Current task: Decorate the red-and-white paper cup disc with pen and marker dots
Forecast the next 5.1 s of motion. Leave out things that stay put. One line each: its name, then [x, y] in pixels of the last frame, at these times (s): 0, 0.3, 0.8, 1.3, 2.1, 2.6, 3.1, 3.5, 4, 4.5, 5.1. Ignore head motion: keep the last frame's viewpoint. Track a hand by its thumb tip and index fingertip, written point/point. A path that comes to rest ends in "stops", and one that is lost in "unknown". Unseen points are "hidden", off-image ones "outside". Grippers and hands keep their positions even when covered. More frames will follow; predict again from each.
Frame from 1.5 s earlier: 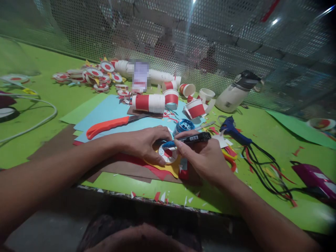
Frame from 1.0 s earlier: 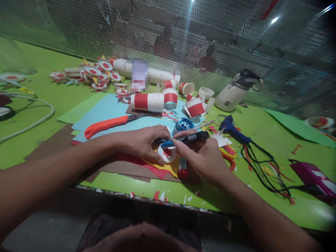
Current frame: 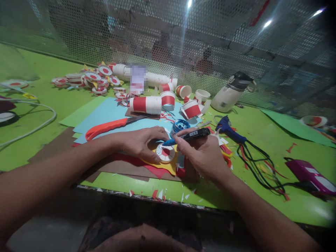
right hand: [173, 138]/[174, 140] [172, 139]/[172, 141] [171, 140]/[170, 142] [171, 140]/[170, 142] [176, 136]/[177, 139] [173, 137]/[174, 141] [171, 139]/[172, 143] [169, 141]/[174, 147] stops

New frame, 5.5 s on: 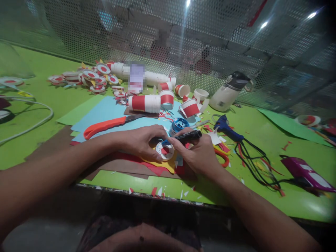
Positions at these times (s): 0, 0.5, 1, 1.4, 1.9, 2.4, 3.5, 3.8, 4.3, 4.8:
blue and black marker pen: [182, 139] [188, 134] [185, 135] [185, 135] [184, 136] [183, 137] [182, 138] [181, 138] [180, 137] [185, 134]
right hand: [169, 138]/[174, 144] [176, 132]/[179, 141] [173, 133]/[176, 141] [173, 134]/[175, 142] [172, 134]/[175, 142] [170, 136]/[174, 144] [169, 137]/[173, 142] [168, 137]/[172, 143] [169, 136]/[173, 146] [174, 132]/[177, 139]

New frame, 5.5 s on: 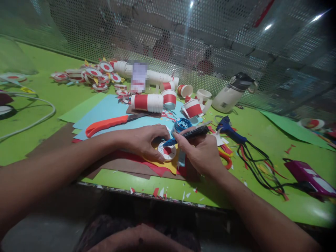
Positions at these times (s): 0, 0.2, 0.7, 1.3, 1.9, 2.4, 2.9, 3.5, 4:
blue and black marker pen: [186, 137] [185, 137] [184, 139] [189, 136] [188, 136] [185, 137] [190, 133] [204, 126] [206, 116]
right hand: [174, 135]/[178, 144] [173, 135]/[177, 145] [172, 137]/[175, 144] [176, 134]/[179, 142] [175, 134]/[178, 137] [172, 136]/[175, 141] [179, 129]/[182, 138] [190, 123]/[191, 126] [201, 112]/[197, 123]

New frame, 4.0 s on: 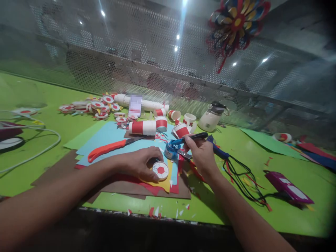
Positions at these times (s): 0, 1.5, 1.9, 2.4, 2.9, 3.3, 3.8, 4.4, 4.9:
blue and black marker pen: [189, 139] [178, 152] [174, 155] [174, 157] [180, 153] [176, 155] [175, 156] [188, 149] [196, 138]
right hand: [185, 136]/[184, 144] [171, 152]/[172, 159] [167, 155]/[168, 162] [166, 158]/[166, 164] [172, 152]/[173, 157] [169, 155]/[168, 161] [168, 158]/[169, 161] [179, 147]/[180, 151] [191, 133]/[193, 136]

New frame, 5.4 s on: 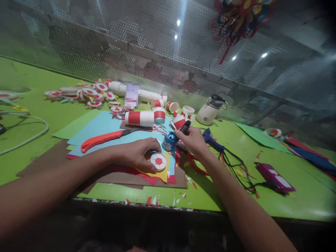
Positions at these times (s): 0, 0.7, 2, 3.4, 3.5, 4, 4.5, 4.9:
blue and black marker pen: [182, 131] [196, 132] [172, 150] [172, 149] [172, 149] [173, 148] [196, 137] [198, 125]
right hand: [175, 130]/[179, 137] [187, 126]/[187, 132] [164, 150]/[164, 152] [164, 148]/[165, 151] [164, 148]/[165, 152] [164, 147]/[167, 151] [186, 130]/[188, 136] [193, 123]/[194, 125]

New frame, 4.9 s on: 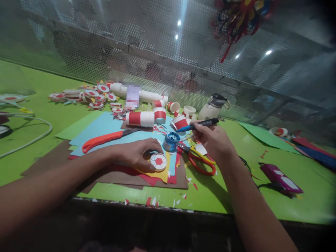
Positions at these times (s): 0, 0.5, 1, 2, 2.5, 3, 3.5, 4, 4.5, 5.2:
blue and black marker pen: [197, 125] [191, 127] [186, 129] [175, 147] [172, 148] stops

